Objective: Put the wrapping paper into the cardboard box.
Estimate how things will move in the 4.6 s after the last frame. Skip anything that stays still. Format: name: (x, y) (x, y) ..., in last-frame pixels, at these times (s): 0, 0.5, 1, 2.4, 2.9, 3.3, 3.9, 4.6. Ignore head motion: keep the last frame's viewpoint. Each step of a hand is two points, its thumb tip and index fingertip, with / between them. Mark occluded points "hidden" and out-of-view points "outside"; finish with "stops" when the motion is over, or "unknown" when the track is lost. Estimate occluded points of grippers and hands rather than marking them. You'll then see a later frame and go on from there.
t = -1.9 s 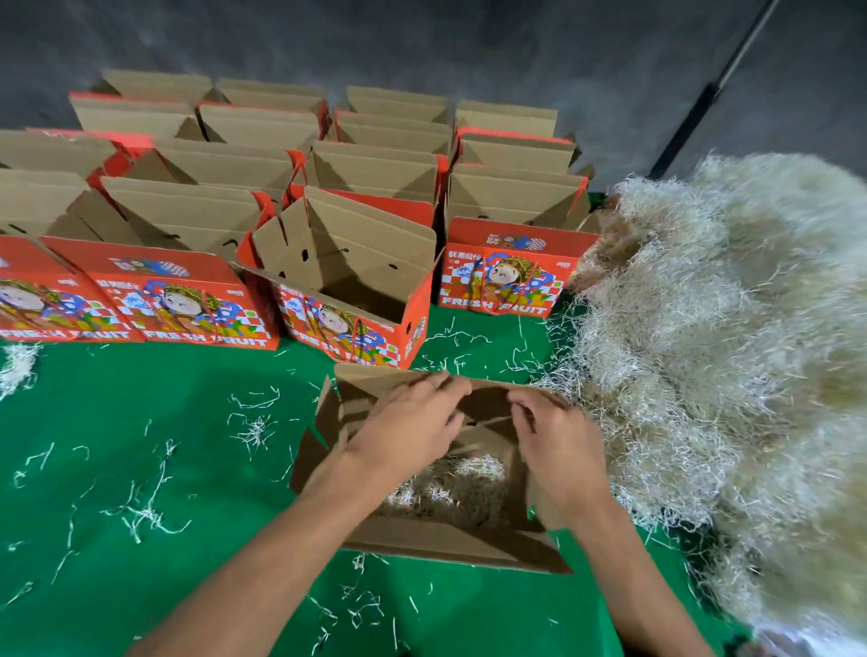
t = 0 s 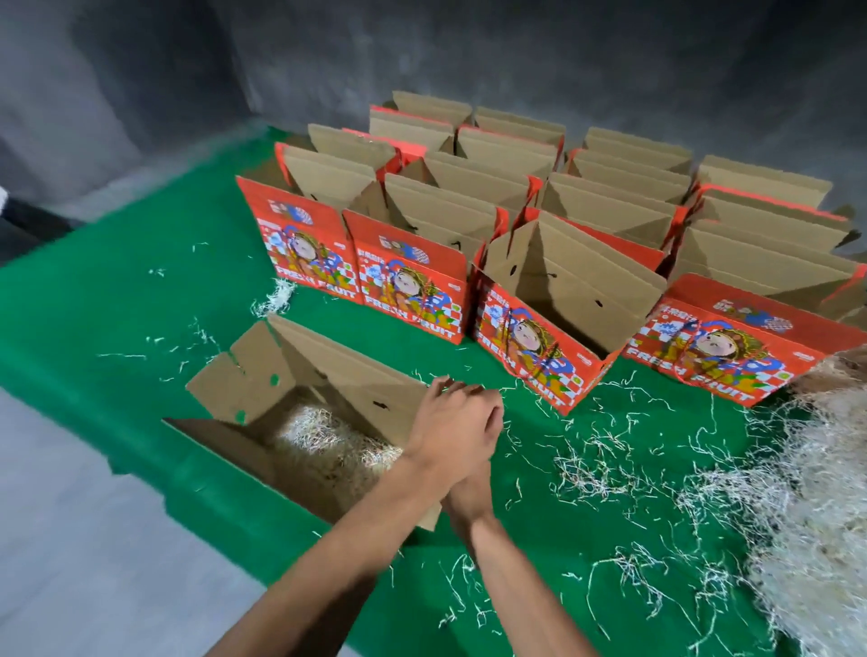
red cardboard fruit box: (562, 314) (562, 314) (562, 314) (547, 418) (519, 441) (483, 420) stops
left hand: (494, 408)/(495, 414) (448, 417)/(451, 417) (570, 366)/(579, 351) (725, 484)/(662, 468) (857, 533)/(786, 526) outside outside outside

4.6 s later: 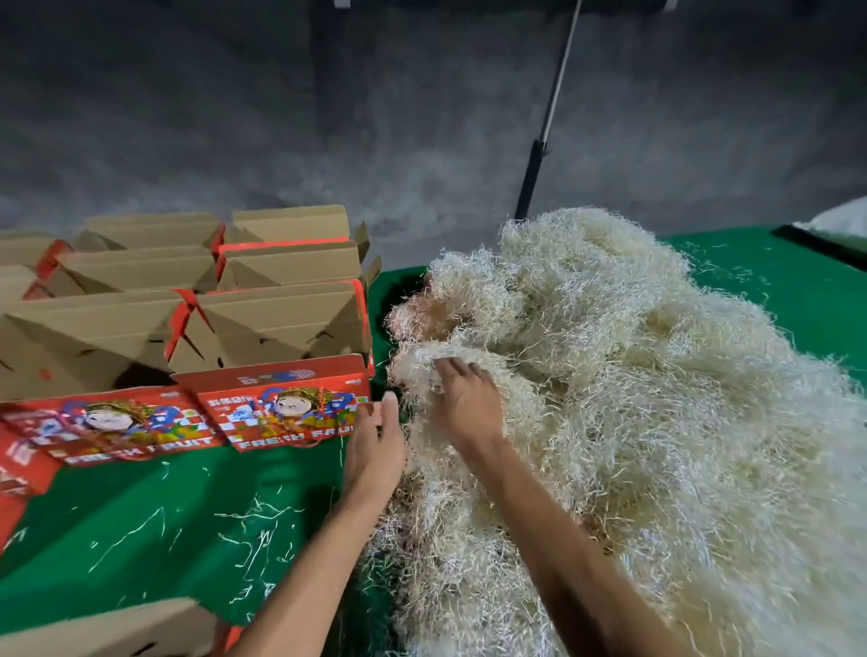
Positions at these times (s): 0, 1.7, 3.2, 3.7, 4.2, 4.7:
bunch of white shredded paper: (440, 400) outside outside (40, 486) (199, 437) (304, 425)
left hand: (397, 391)/(390, 400) outside outside (85, 465)/(65, 531) (233, 429)/(216, 475) (286, 435)/(296, 428)
right hand: (433, 393)/(432, 359) (129, 515)/(129, 499) (230, 399)/(252, 382) (383, 346)/(430, 319) (554, 369)/(591, 343) (461, 445)/(498, 350)

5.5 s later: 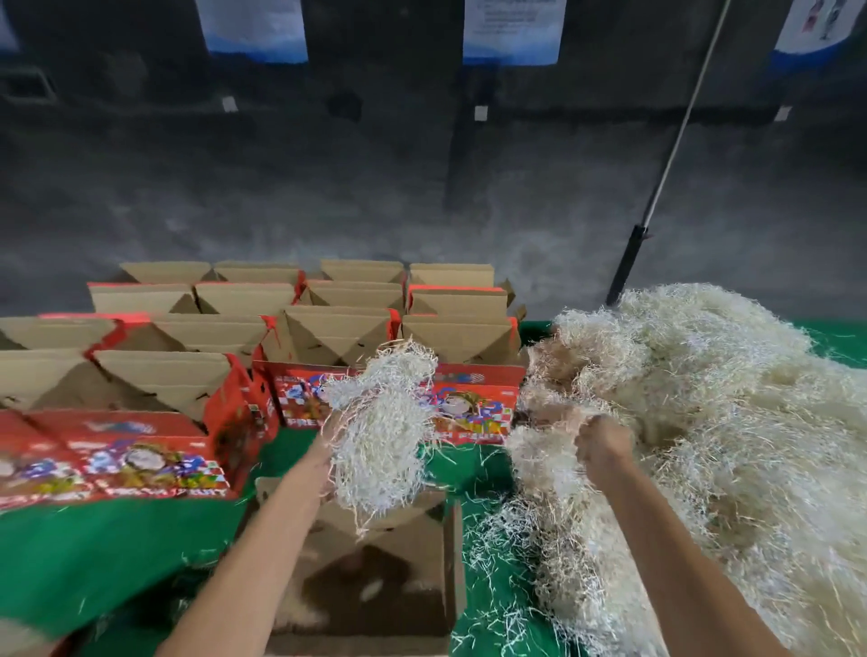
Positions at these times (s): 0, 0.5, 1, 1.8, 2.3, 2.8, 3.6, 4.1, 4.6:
bunch of white shredded paper: (382, 431) (337, 440) (286, 450) (266, 443) (397, 455) (394, 420) (324, 465) (334, 479) (346, 494)
right hand: (588, 428)/(582, 429) (486, 455)/(507, 444) (362, 434)/(385, 468) (538, 403)/(528, 428) (596, 408)/(599, 425) (406, 429)/(437, 399) (336, 436)/(356, 419) (357, 452)/(362, 456) (415, 457)/(401, 476)

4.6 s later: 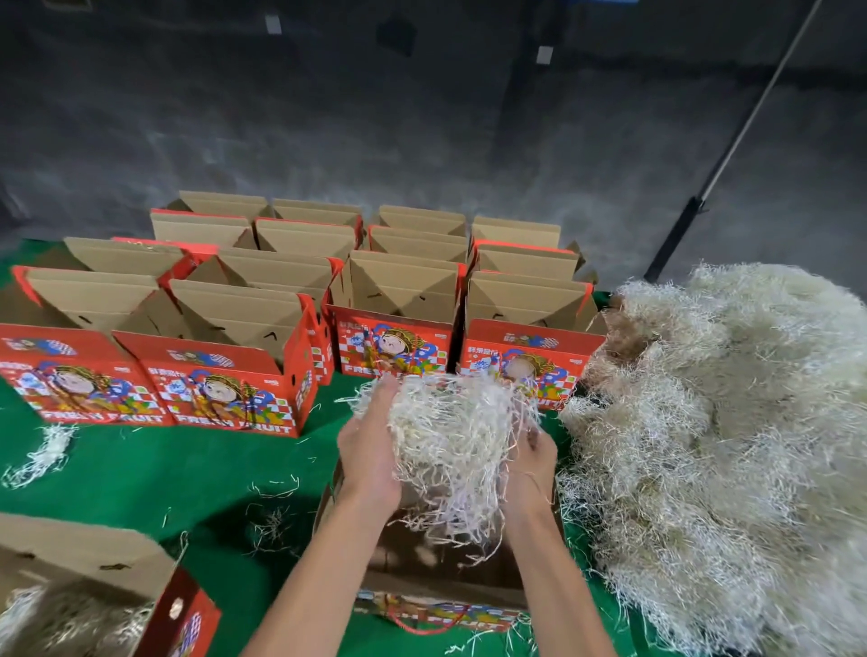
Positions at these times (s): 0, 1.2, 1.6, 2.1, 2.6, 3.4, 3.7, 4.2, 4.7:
bunch of white shredded paper: (454, 447) (451, 451) (447, 467) (465, 435) (453, 436) (449, 432) (449, 477) (467, 479) (463, 483)
left hand: (401, 371)/(378, 389) (414, 410)/(392, 417) (413, 403)/(417, 422) (431, 411)/(437, 408) (449, 447)/(441, 435) (440, 444)/(438, 441) (409, 417)/(388, 446) (415, 438)/(375, 429) (433, 409)/(405, 451)
right hand: (519, 418)/(511, 435) (512, 411)/(504, 419) (501, 414)/(486, 470) (512, 415)/(507, 410) (469, 424)/(471, 417) (473, 423)/(481, 417) (497, 451)/(490, 479) (564, 416)/(545, 412) (526, 418)/(515, 467)

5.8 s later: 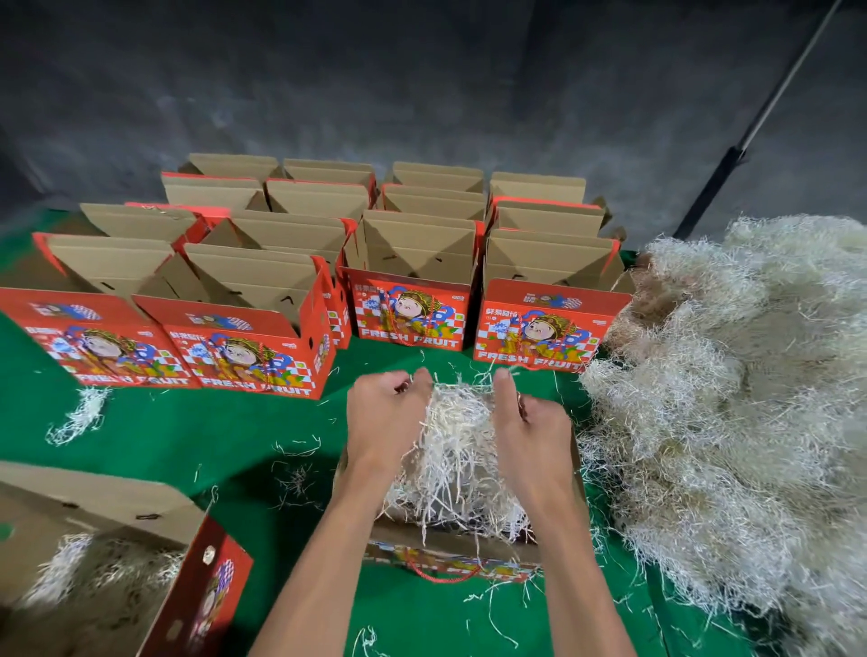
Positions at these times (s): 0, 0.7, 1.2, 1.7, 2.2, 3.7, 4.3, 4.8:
bunch of white shredded paper: (458, 454) (463, 438) (466, 429) (473, 400) (509, 369) (471, 381) (502, 366) (502, 348)
left hand: (425, 370)/(411, 415) (387, 340)/(387, 389) (380, 331)/(382, 379) (400, 394)/(382, 380) (474, 465)/(480, 412) (365, 300)/(335, 343) (432, 420)/(397, 398) (455, 376)/(451, 329)
right hand: (500, 374)/(519, 440) (551, 348)/(552, 405) (557, 328)/(552, 385) (577, 242)/(567, 311) (574, 151)/(530, 210) (575, 354)/(561, 386) (559, 266)/(556, 276) (573, 274)/(565, 275)

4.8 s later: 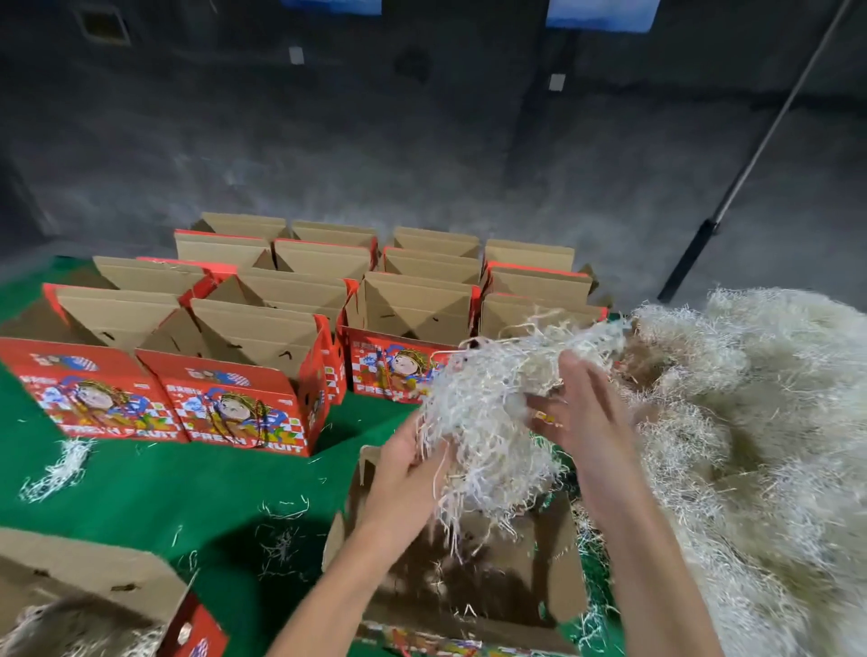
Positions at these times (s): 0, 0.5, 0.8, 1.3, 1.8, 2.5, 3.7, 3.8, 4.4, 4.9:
bunch of white shredded paper: (499, 420) (462, 475) (456, 476) (464, 457) (471, 451) (451, 450) (452, 463) (467, 461) (432, 473) (439, 474)
left hand: (452, 445)/(450, 400) (445, 436)/(417, 440) (450, 442)/(420, 450) (402, 404)/(400, 414) (434, 426)/(420, 401) (386, 385)/(332, 391) (347, 385)/(347, 418) (358, 388)/(363, 409) (402, 415)/(420, 414) (396, 448)/(371, 457)
right hand: (564, 355)/(556, 351) (507, 415)/(526, 484) (494, 427)/(497, 490) (551, 410)/(549, 472) (547, 406)/(517, 395) (567, 401)/(568, 469) (549, 404)/(535, 415) (582, 391)/(562, 396) (514, 508)/(512, 444) (519, 451)/(506, 411)

